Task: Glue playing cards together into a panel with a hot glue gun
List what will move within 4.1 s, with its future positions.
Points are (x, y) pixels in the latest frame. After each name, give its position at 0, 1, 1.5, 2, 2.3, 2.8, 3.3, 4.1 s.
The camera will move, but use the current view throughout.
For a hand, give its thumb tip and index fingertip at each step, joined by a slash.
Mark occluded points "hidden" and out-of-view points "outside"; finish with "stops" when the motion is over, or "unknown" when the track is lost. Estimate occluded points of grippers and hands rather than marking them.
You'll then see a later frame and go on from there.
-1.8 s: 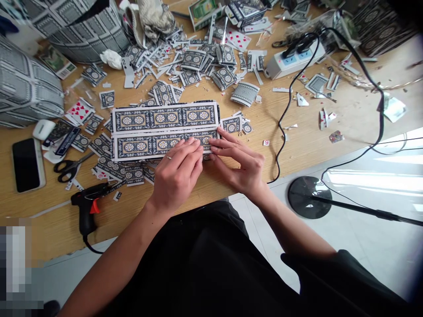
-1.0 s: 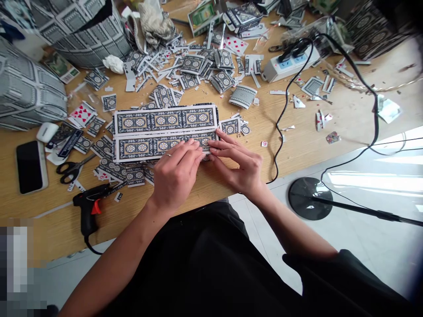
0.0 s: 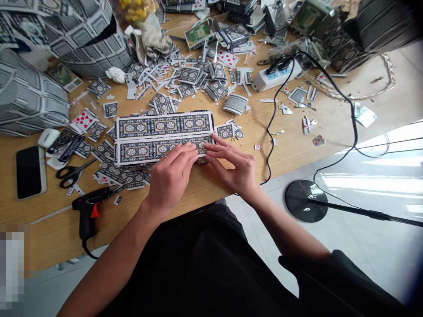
black hot glue gun with red trigger: (89, 206) (89, 206) (89, 206) (73, 222) (108, 194) (115, 190) (122, 187) (127, 190)
right hand: (209, 158)/(205, 158) (214, 157)/(207, 150) (237, 145)/(231, 143) (205, 166)/(200, 165) (164, 194)/(170, 196) (165, 165)/(154, 145) (167, 162)/(157, 148) (167, 162)/(158, 148)

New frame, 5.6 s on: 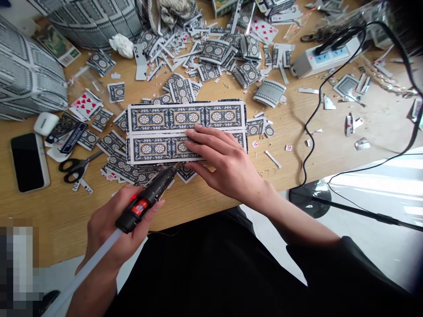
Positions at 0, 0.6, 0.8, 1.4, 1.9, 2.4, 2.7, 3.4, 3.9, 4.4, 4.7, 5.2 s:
black hot glue gun with red trigger: (145, 200) (144, 202) (143, 202) (139, 202) (136, 203) (132, 204) (131, 203) (129, 204) (129, 204) (135, 203) (139, 203) (146, 202)
left hand: (155, 197)/(147, 192) (153, 198)/(145, 195) (152, 200)/(144, 196) (151, 201)/(143, 194) (148, 201)/(140, 194) (146, 200)/(136, 197) (145, 201)/(136, 198) (146, 201)/(132, 198) (148, 200)/(134, 198) (150, 201)/(137, 198) (152, 199)/(141, 198) (150, 199)/(145, 196)

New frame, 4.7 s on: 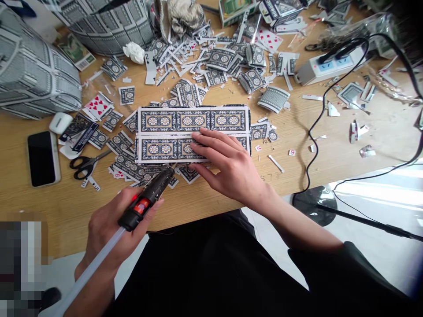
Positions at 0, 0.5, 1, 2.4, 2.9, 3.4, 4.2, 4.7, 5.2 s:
black hot glue gun with red trigger: (147, 200) (152, 199) (158, 198) (66, 206) (62, 218) (81, 212) (78, 214) stops
left hand: (157, 197)/(147, 196) (155, 197)/(150, 195) (162, 196)/(156, 195) (78, 211)/(101, 210) (49, 214)/(80, 226) (74, 207)/(79, 234) (176, 170)/(181, 157) (174, 165)/(183, 160) (175, 166)/(184, 159)
right hand: (194, 163)/(186, 149) (193, 164)/(185, 149) (193, 164)/(186, 149) (194, 165)/(186, 147) (184, 167)/(181, 148) (182, 167)/(177, 149) (186, 167)/(178, 157) (186, 166)/(179, 160) (187, 166)/(179, 160)

